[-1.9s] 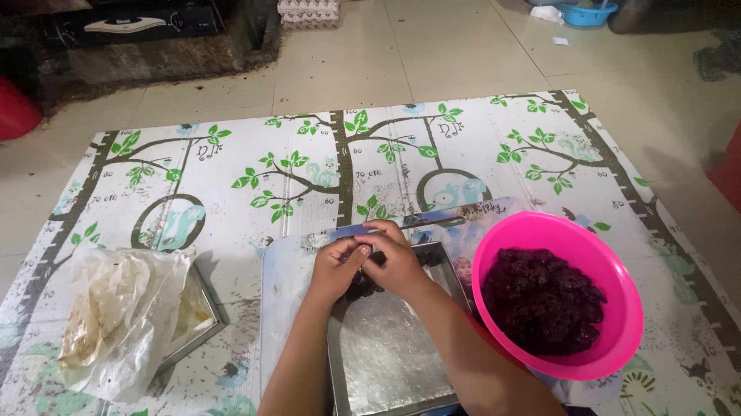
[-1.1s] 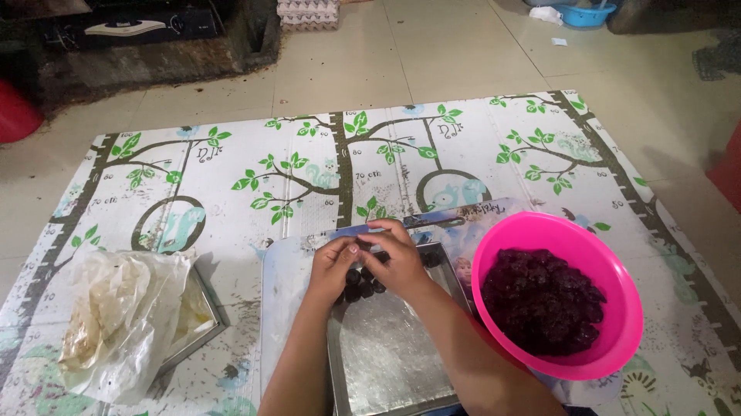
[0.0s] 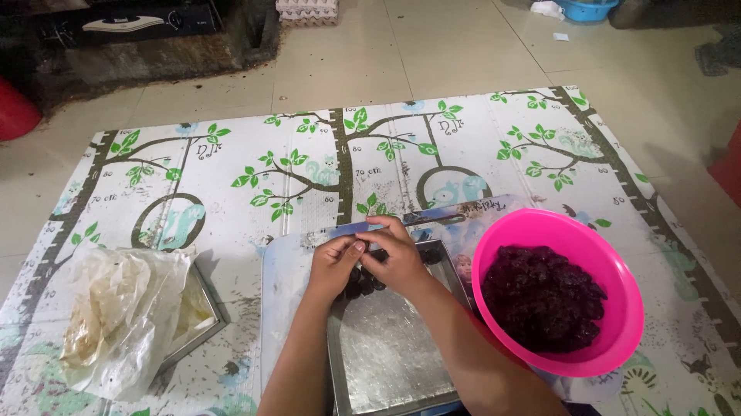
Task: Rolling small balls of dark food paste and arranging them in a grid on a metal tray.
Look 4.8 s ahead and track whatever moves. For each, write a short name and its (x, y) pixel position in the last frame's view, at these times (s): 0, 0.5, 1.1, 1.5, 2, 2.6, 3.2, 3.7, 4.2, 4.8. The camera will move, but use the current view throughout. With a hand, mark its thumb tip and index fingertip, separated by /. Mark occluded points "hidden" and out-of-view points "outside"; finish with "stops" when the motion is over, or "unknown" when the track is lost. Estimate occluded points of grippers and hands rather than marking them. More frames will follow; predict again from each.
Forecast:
left hand: (359, 244)/(364, 252) (359, 245)/(364, 252) (359, 244)/(364, 252) (359, 243)/(364, 251) (359, 244)/(365, 249) (341, 235)/(355, 255) (354, 237)/(362, 252) (356, 239)/(364, 253) (352, 239)/(357, 251) (358, 244)/(360, 256)
right hand: (357, 251)/(356, 234) (358, 252)/(354, 236) (358, 249)/(356, 234) (359, 250)/(366, 219) (358, 250)/(357, 235) (360, 251)/(374, 209) (358, 251)/(363, 219) (359, 249)/(361, 219) (352, 259)/(360, 216) (357, 251)/(361, 213)

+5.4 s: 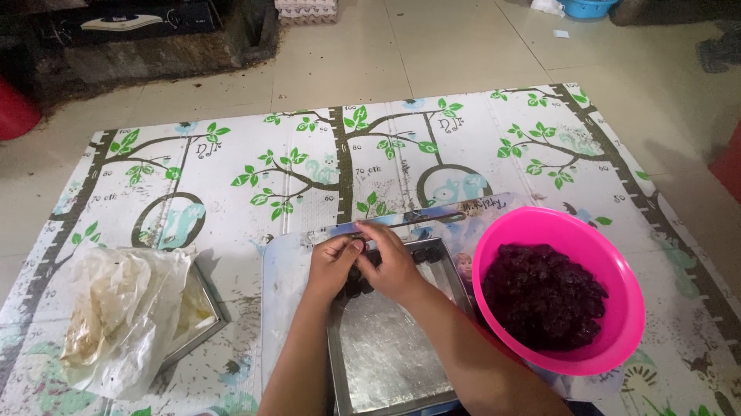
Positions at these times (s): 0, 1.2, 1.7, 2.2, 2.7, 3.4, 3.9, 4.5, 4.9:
left hand: (355, 243)/(356, 257) (359, 243)/(359, 260) (358, 242)/(358, 260) (359, 244)/(361, 258) (357, 243)/(362, 256) (359, 242)/(362, 255) (358, 239)/(364, 240) stops

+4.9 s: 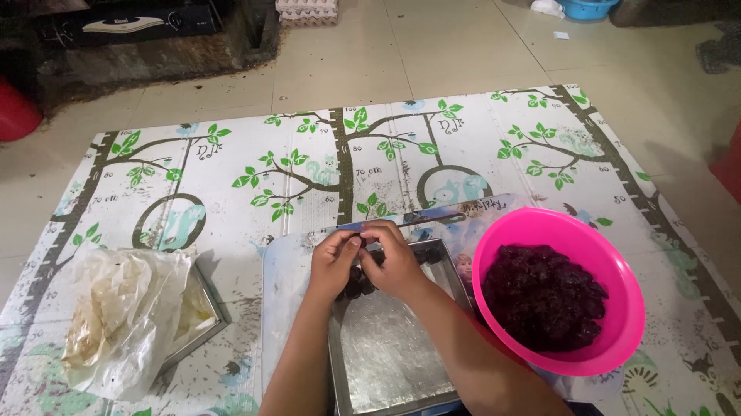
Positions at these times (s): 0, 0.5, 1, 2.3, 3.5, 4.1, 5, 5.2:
left hand: (356, 239)/(363, 238) (351, 238)/(361, 237) (359, 237)/(360, 222) (359, 240)/(361, 232) (356, 242)/(356, 224) (361, 243)/(360, 227) (363, 243)/(363, 228) (362, 242)/(359, 223)
right hand: (360, 249)/(360, 232) (359, 248)/(364, 234) (368, 238)/(362, 227) stops

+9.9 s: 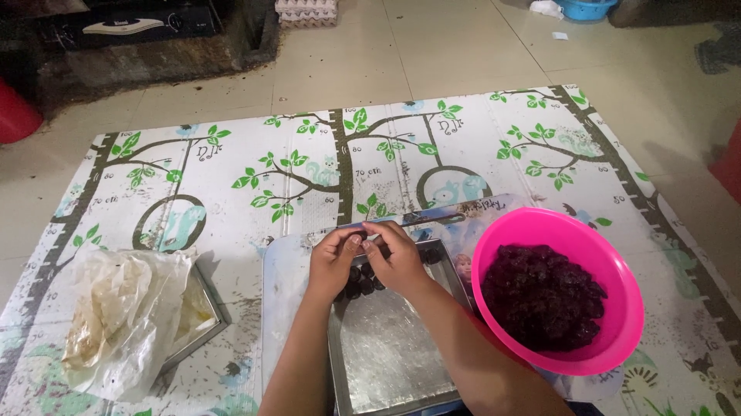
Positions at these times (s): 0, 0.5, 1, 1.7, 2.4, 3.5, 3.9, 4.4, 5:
left hand: (354, 236)/(360, 230) (363, 243)/(361, 229) (360, 240)/(359, 232) (355, 238)/(360, 235) (354, 235)/(361, 236) (359, 242)/(364, 250) stops
right hand: (367, 240)/(361, 225) (370, 236)/(367, 223) (367, 238)/(366, 225) (364, 242)/(357, 232) (364, 246)/(357, 227) (357, 253)/(351, 231) (360, 247)/(351, 231) (351, 258)/(347, 236) (358, 250)/(354, 227)

